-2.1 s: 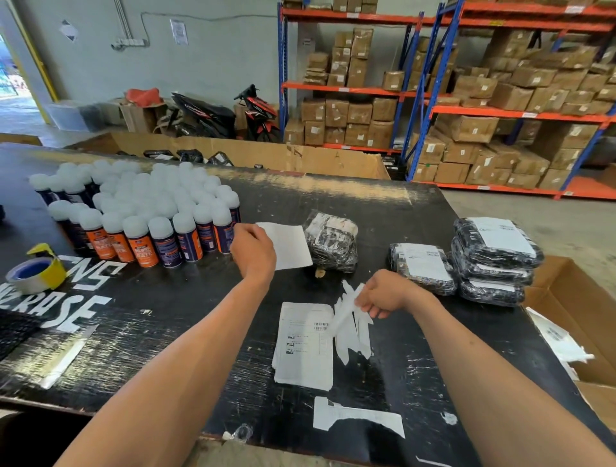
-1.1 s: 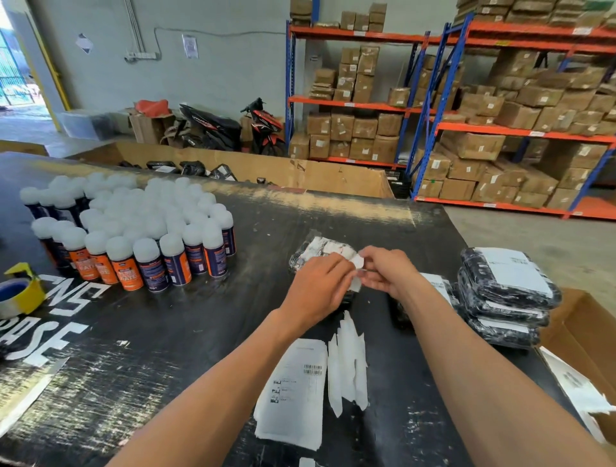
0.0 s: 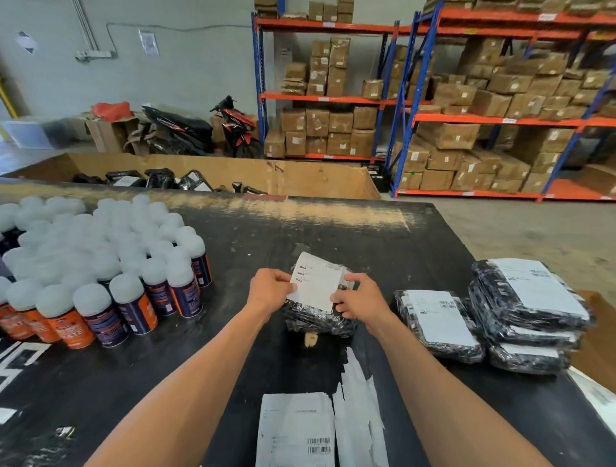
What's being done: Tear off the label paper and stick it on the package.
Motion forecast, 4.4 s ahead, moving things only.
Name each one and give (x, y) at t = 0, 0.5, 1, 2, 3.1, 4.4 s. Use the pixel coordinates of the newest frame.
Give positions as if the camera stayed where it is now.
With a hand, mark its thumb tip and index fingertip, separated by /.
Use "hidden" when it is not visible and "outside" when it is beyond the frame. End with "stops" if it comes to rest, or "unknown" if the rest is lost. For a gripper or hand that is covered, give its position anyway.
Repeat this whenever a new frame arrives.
left hand: (294, 287)/(295, 284) (290, 290)/(294, 285) (304, 269)/(300, 273) (304, 275)/(284, 263) (305, 289)/(301, 272) (301, 284)/(294, 268)
right hand: (334, 299)/(344, 279) (331, 293)/(335, 284) (337, 277)/(342, 268) (339, 275)/(348, 267) (335, 270)/(342, 258) (345, 284)/(350, 270)

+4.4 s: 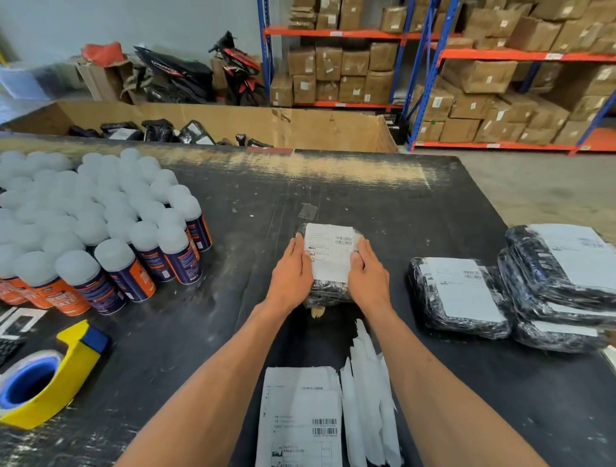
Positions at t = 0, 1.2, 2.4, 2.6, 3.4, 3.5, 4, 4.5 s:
white shipping label: (330, 252) (330, 252) (342, 226) (365, 220) (465, 266) (468, 268) (475, 271) (475, 271)
black plastic-wrapped package: (330, 261) (330, 261) (342, 235) (364, 230) (464, 275) (467, 275) stops
white shipping label: (301, 419) (301, 419) (301, 419) (301, 419) (301, 419) (301, 419) (301, 419) (303, 455)
left hand: (307, 251)/(299, 233) (304, 219)/(299, 233) (322, 220)/(312, 201) (346, 211)/(332, 195) (457, 264)/(438, 249) (459, 264)/(441, 249) (371, 303)/(371, 293) (304, 433)/(298, 406)
right hand: (357, 252)/(362, 236) (351, 222)/(363, 244) (361, 225)/(374, 208) (380, 220)/(399, 201) (482, 285)/(481, 279) (483, 284)/(481, 281) (431, 295)/(425, 279) (324, 432)/(332, 392)

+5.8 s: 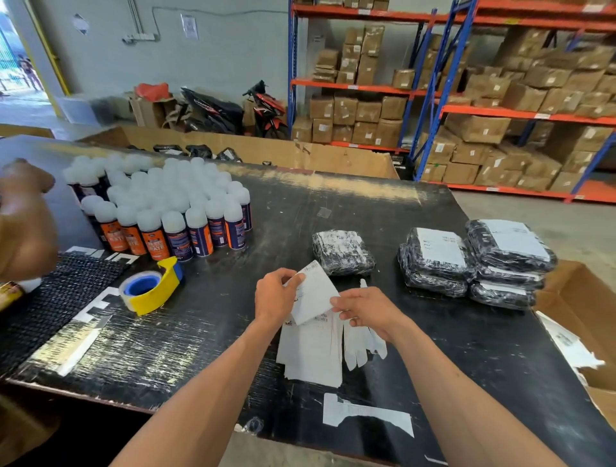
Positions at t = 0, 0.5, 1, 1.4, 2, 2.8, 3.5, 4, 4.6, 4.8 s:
white shipping label: (313, 293) (331, 288) (333, 272) (330, 224) (346, 265) (351, 266) (352, 251) (318, 218) (317, 207) (338, 221)
curled white backing paper: hidden hidden hidden hidden hidden hidden (342, 256) (349, 248) (374, 313) (368, 320)
left hand: (301, 272)/(298, 274) (333, 314)/(314, 281) (341, 330)/(325, 306) (334, 320)/(317, 308) (338, 270)/(344, 263) (336, 250)/(338, 250) (324, 233)/(327, 236) (289, 190)/(288, 202) (280, 175)/(288, 181) (309, 185)/(316, 193)
right hand: (332, 302)/(332, 305) (341, 285)/(341, 289) (345, 249)/(343, 252) (349, 220)/(349, 225) (348, 264)/(342, 268) (344, 249)/(337, 250) (356, 250)/(353, 254) (385, 263)/(380, 270) (391, 293)/(394, 306) (374, 296)/(389, 300)

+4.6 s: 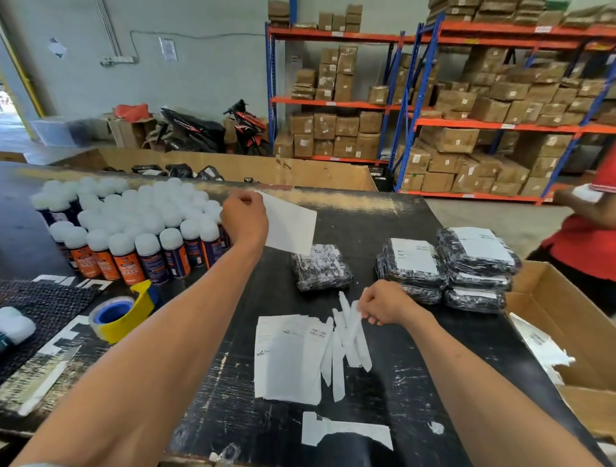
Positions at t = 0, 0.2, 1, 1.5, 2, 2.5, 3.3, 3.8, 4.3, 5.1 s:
white shipping label: (287, 224) (308, 237) (342, 242) (328, 232) (320, 251) (320, 253) stops
curled white backing paper: (352, 325) (346, 333) (343, 339) stops
left hand: (249, 194)/(257, 200) (278, 204)/(285, 211) (321, 226)/(316, 241) (313, 248)/(311, 242) (307, 263)/(306, 258) (311, 268)/(305, 261) (313, 274)/(307, 259) (311, 266)/(306, 255) (310, 245)/(303, 238) (309, 261)/(297, 250)
right hand: (366, 305)/(369, 318) (349, 309)/(363, 311) (357, 225)/(350, 230) (345, 245)/(344, 238) (338, 265)/(335, 254) (331, 271)/(333, 257) (323, 261)/(317, 251) (328, 252)/(326, 241) (330, 258)/(327, 247) (336, 259)/(338, 250)

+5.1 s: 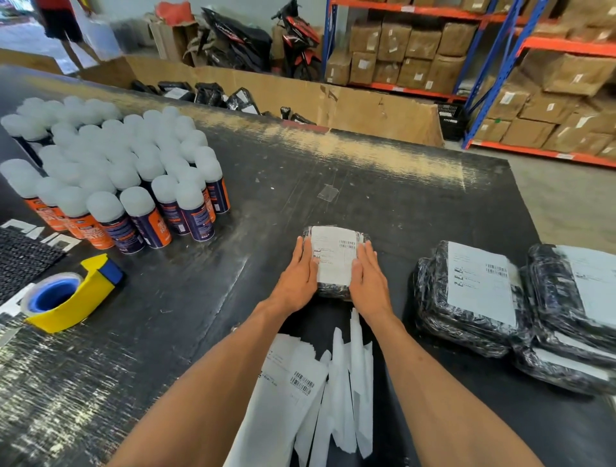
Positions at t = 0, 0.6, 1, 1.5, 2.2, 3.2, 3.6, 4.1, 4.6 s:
black plastic-wrapped package: (335, 262) (335, 262) (335, 262) (335, 262) (335, 262) (476, 249) (476, 261) (482, 263) (485, 263)
white shipping label: (334, 255) (334, 255) (334, 255) (334, 255) (335, 254) (485, 242) (486, 255) (496, 257) (499, 260)
left hand: (316, 259)/(306, 237) (315, 241)/(307, 233) (322, 225)/(299, 229) (329, 221)/(300, 232) (328, 252)/(310, 231) (476, 238)/(444, 214) (480, 251)/(447, 226) (487, 253)/(455, 225) (486, 258)/(453, 229)
right hand: (356, 261)/(363, 245) (349, 247)/(366, 234) (345, 225)/(371, 230) (346, 220)/(372, 231) (345, 258)/(361, 237) (502, 248)/(522, 230) (507, 262)/(522, 244) (519, 265)/(529, 244) (532, 280)/(535, 256)

